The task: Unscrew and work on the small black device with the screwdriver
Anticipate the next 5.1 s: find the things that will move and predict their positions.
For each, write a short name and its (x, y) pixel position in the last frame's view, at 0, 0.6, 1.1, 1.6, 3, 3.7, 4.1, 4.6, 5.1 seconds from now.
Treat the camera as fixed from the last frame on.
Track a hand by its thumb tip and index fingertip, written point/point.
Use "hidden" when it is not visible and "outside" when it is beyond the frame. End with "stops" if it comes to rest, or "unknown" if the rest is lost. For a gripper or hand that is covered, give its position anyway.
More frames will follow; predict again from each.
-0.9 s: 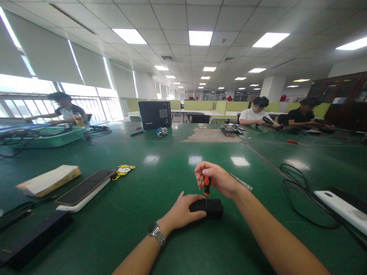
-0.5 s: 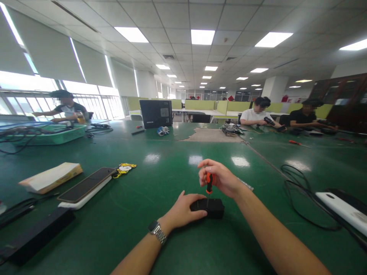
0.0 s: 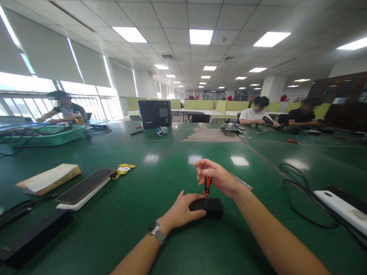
right hand: (203, 173)/(197, 167) (203, 166)/(200, 168) (204, 163)/(204, 162) (209, 166)/(206, 168) (206, 164)/(204, 162) (206, 162)/(202, 162) (205, 162)/(201, 162) stops

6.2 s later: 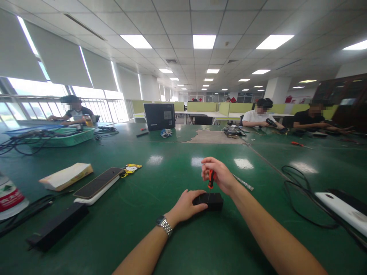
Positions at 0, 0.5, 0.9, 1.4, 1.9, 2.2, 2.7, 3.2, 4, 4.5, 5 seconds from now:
right hand: (206, 165)/(203, 163) (206, 164)/(205, 161) (206, 163)/(205, 162) (205, 167)/(203, 166) (206, 163)/(204, 163) (206, 162)/(206, 164) (206, 162)/(208, 167) (210, 166)/(210, 167) (207, 167)/(207, 167) (206, 166)/(207, 166) (209, 165)/(208, 161)

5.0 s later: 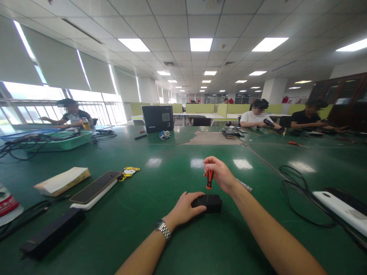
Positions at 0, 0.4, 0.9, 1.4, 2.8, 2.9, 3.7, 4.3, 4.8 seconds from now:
right hand: (207, 167)/(206, 163) (206, 166)/(205, 163) (206, 167)/(204, 164) (206, 165)/(203, 168) (205, 165)/(201, 169) (204, 165)/(202, 168) (204, 166)/(202, 164) (204, 164)/(204, 171) (204, 165)/(203, 163)

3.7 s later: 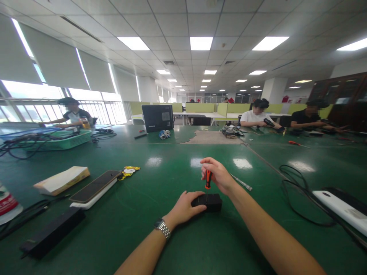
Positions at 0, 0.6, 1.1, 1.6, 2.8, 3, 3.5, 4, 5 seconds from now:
black power adapter: (207, 202) (207, 202) (207, 202) (207, 202) (206, 202) (207, 202) (207, 202) (207, 202) (194, 191)
left hand: (205, 208)/(206, 196) (206, 209)/(206, 196) (206, 208)/(206, 196) (205, 208)/(206, 196) (205, 208)/(206, 195) (205, 208)/(206, 195) (205, 208)/(206, 196) (205, 208)/(206, 196) (192, 191)/(190, 187)
right hand: (204, 166)/(202, 164) (204, 164)/(204, 170) (203, 164)/(203, 162) (204, 165)/(202, 164) (204, 165)/(202, 163) (205, 165)/(201, 164) (204, 165)/(201, 162) (205, 164)/(203, 162) (232, 175)/(235, 173)

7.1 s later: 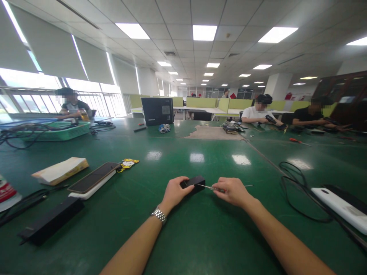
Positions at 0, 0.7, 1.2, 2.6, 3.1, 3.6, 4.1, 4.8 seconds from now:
black power adapter: (194, 184) (197, 187) (199, 184) hidden hidden (26, 210) stops
black power adapter: (53, 219) (53, 219) (53, 219) (53, 219) (53, 219) (116, 214) (204, 199) (204, 199)
orange and black screwdriver: (232, 187) (232, 204) (230, 205) (268, 195) (267, 194) (248, 187) (219, 175) (215, 173)
thin clear tester screwdriver: (212, 188) hidden hidden (243, 176) stops
left hand: (193, 185)/(190, 181) (199, 194)/(197, 185) (197, 193)/(197, 183) unknown
right hand: (216, 191)/(213, 190) (207, 194)/(206, 192) (204, 193)/(205, 194) (242, 178)/(244, 181) (242, 178)/(244, 181) (238, 161)/(241, 168) (216, 145)/(218, 157) (210, 149)/(215, 158)

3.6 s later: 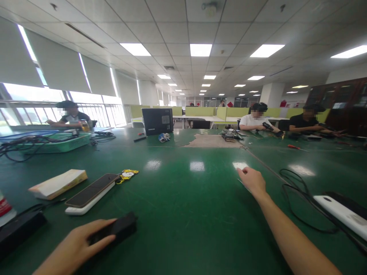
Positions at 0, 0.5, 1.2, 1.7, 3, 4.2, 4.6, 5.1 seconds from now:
black power adapter: (114, 231) (205, 210) stops
orange and black screwdriver: (249, 196) (219, 185) (214, 183) (213, 179) (215, 178) (210, 186) (209, 186) (203, 189)
left hand: (120, 231)/(124, 220) (208, 216)/(208, 204) (208, 216)/(207, 203) stops
right hand: (238, 169)/(241, 177) (215, 155)/(217, 167) (209, 159)/(215, 168) (208, 161)/(211, 168) (213, 163)/(212, 165) (205, 174)/(202, 174) (205, 173)/(201, 175) (202, 175)/(201, 179)

